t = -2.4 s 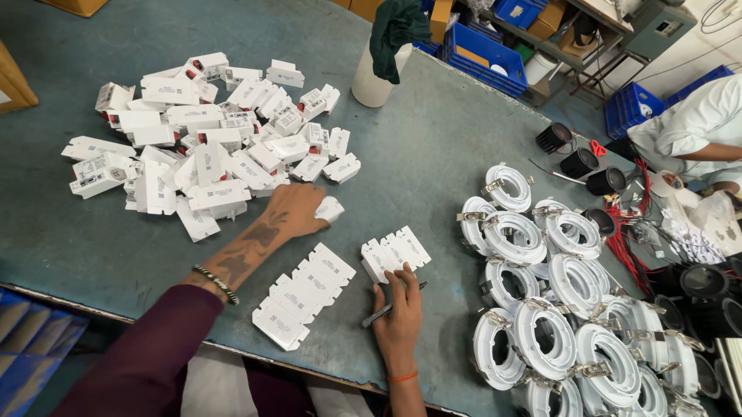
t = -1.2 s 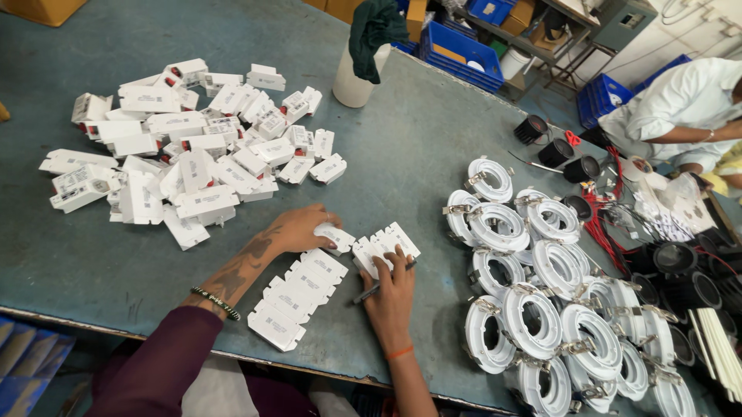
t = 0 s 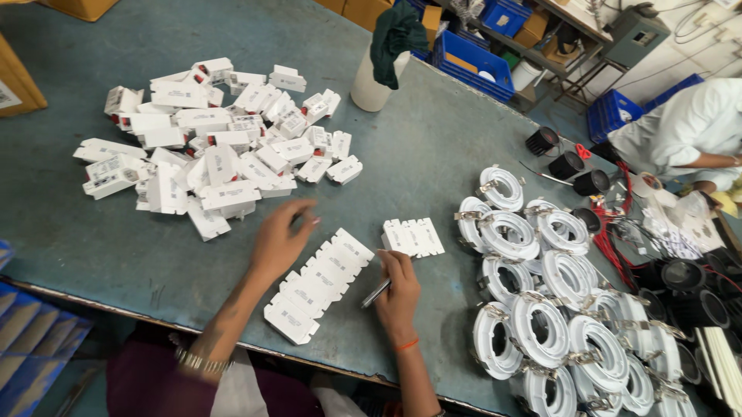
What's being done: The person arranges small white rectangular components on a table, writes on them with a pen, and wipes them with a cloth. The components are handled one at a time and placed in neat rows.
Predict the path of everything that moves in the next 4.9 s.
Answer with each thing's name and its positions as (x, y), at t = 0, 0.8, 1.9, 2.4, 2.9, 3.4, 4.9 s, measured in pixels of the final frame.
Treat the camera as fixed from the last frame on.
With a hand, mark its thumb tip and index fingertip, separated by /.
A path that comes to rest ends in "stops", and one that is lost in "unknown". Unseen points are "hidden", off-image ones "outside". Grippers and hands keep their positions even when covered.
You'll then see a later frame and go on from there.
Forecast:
black pen: (378, 291) (343, 273) (371, 303) (370, 303) (378, 304) (376, 302) (366, 286)
white rectangular component: (230, 195) (230, 195) (224, 198) (249, 205) (252, 297) (249, 306) (288, 327)
white rectangular component: (291, 321) (290, 320) (299, 314) stops
left hand: (316, 219)/(311, 203) (290, 347)/(285, 271) (247, 224)/(236, 186) (253, 229)/(252, 195) (264, 278)/(233, 274) (253, 302)/(230, 272) (287, 350)/(280, 281)
right hand: (385, 269)/(379, 253) (355, 263)/(341, 234) (377, 284)/(371, 260) (371, 281)/(366, 264) (381, 278)/(375, 262) (379, 277)/(372, 261) (375, 274)/(369, 242)

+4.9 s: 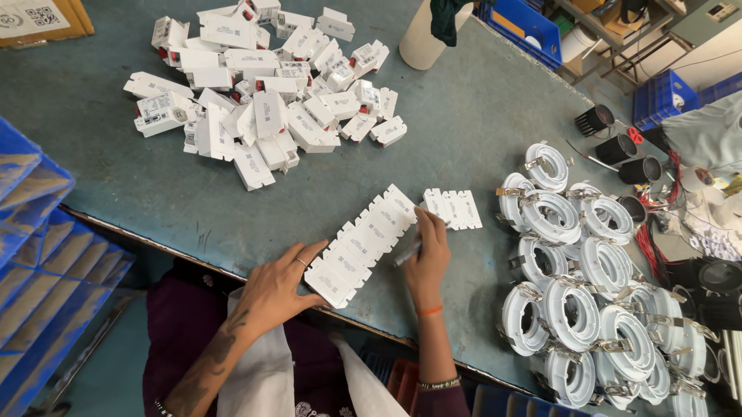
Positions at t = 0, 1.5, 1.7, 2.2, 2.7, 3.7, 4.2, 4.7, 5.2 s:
black pen: (409, 253) (409, 243) (424, 250) (375, 290) (368, 287) (393, 283) (385, 274) (392, 279) (432, 281)
left hand: (330, 305)/(326, 238) (326, 302)/(321, 246) (325, 302)/(322, 245) (325, 299)/(321, 253) (323, 297)/(318, 255) (333, 300)/(314, 254) (319, 257)/(313, 264) (331, 263)/(317, 263) (313, 228)/(301, 223)
right hand: (419, 241)/(417, 209) (419, 246)/(417, 220) (429, 227)/(430, 217) (340, 275)/(338, 274) (330, 280)/(333, 276) (363, 267)/(363, 270) (357, 257)/(357, 258) (367, 258)/(368, 258) (416, 258)/(417, 258)

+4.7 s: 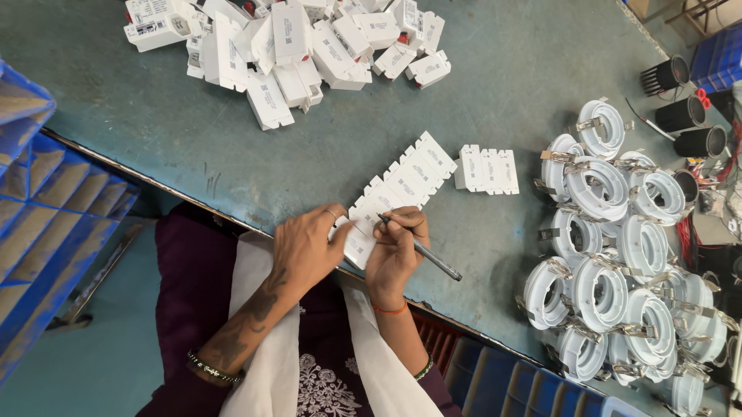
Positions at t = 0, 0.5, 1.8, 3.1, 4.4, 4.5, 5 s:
black pen: (422, 249) (465, 255) (476, 243) (494, 252) (515, 269) (516, 270) (523, 275)
white rectangular component: (409, 182) (409, 182) (409, 182) (419, 177) (429, 183) (427, 184) (421, 184)
white rectangular component: (422, 168) (422, 168) (422, 168) (422, 168) (438, 173) (436, 173) (431, 175)
left hand: (354, 224)/(338, 221) (338, 183)/(323, 175) (410, 202)/(373, 177) (380, 162)/(387, 156) (474, 173)/(440, 126) (470, 172)/(438, 134) (447, 130)/(432, 126)
right hand: (395, 223)/(396, 224) (449, 227)/(451, 227) (464, 214)/(464, 215) (485, 225)/(485, 225) (508, 240)/(508, 240) (509, 242)/(509, 240) (515, 247)/(516, 247)

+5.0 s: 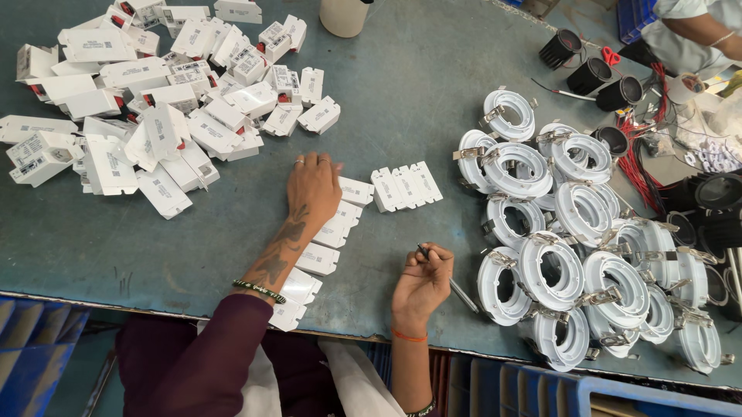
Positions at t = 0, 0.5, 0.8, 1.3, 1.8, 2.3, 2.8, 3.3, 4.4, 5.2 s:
black pen: (449, 279) (450, 278) (450, 281) (407, 254) (337, 240) (334, 300) (336, 320) (336, 314) (342, 319) (301, 311)
white rectangular component: (352, 191) (352, 190) (351, 193) (342, 198) (338, 198) (345, 195) stops
white rectangular component: (283, 313) (283, 313) (283, 313) (283, 313) (272, 310) (266, 315) (266, 315) (269, 312) (263, 313) (256, 310)
white rectangular component: (329, 233) (329, 233) (329, 233) (329, 233) (316, 243) stops
white rectangular component: (337, 220) (337, 220) (337, 220) (337, 220) (324, 227) stops
left hand: (341, 166)/(328, 166) (351, 158)/(327, 170) (369, 188)/(358, 185) (242, 212)/(238, 206) (285, 326)/(273, 334) (255, 263)/(241, 266) (258, 235)/(259, 238) (284, 332)/(262, 340) (255, 331)/(229, 286) (248, 323)/(238, 287)
right hand: (434, 254)/(434, 254) (435, 254)/(435, 252) (436, 256)/(436, 254) (392, 224)/(383, 214) (350, 222)/(334, 190) (329, 258)/(328, 247) (326, 279)/(330, 269) (327, 276)/(330, 262) (332, 288)/(309, 280) (261, 305)/(266, 308)

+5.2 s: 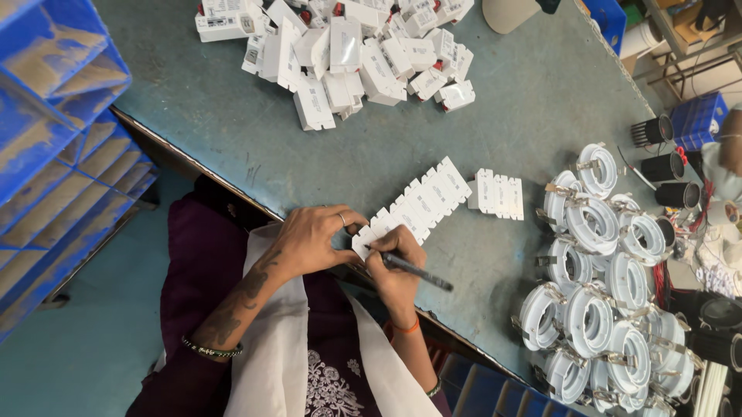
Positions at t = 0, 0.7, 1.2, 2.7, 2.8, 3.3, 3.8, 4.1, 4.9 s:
black pen: (412, 269) (405, 268) (406, 269) (407, 266) (407, 267) (407, 267) (427, 266) (424, 251) (423, 253)
right hand: (375, 248)/(380, 252) (366, 245)/(375, 251) (366, 248)/(373, 251) (373, 247)/(378, 250) (374, 246)/(379, 251) (373, 245)/(381, 250) (390, 245)/(395, 250) (390, 232)/(394, 235) (389, 231)/(393, 235)

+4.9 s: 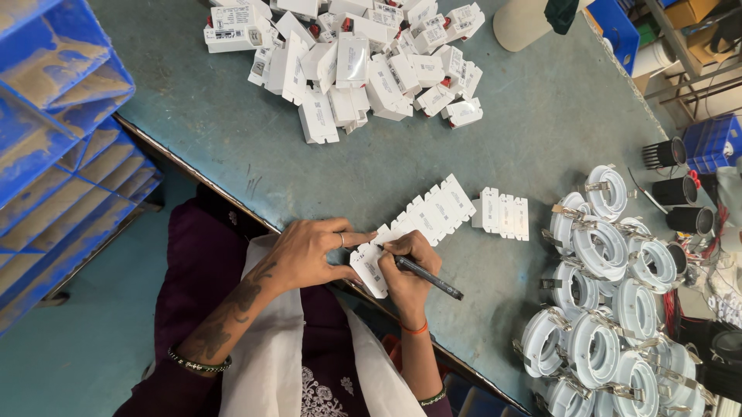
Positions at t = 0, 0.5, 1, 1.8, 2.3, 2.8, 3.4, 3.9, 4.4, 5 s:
black pen: (422, 273) (422, 273) (423, 270) (424, 272) (424, 272) (456, 255) (446, 255) stops
left hand: (359, 284)/(374, 235) (359, 283)/(373, 234) (359, 284)/(373, 235) (358, 284)/(373, 235) (359, 285)/(376, 234) (392, 219)/(387, 202) (400, 220)/(391, 218) stops
right hand: (388, 250)/(392, 253) (388, 250)/(391, 253) (391, 247)/(395, 252) (392, 248)/(396, 250) (393, 250)/(398, 255) (420, 234)/(424, 235) (415, 235)/(414, 234) stops

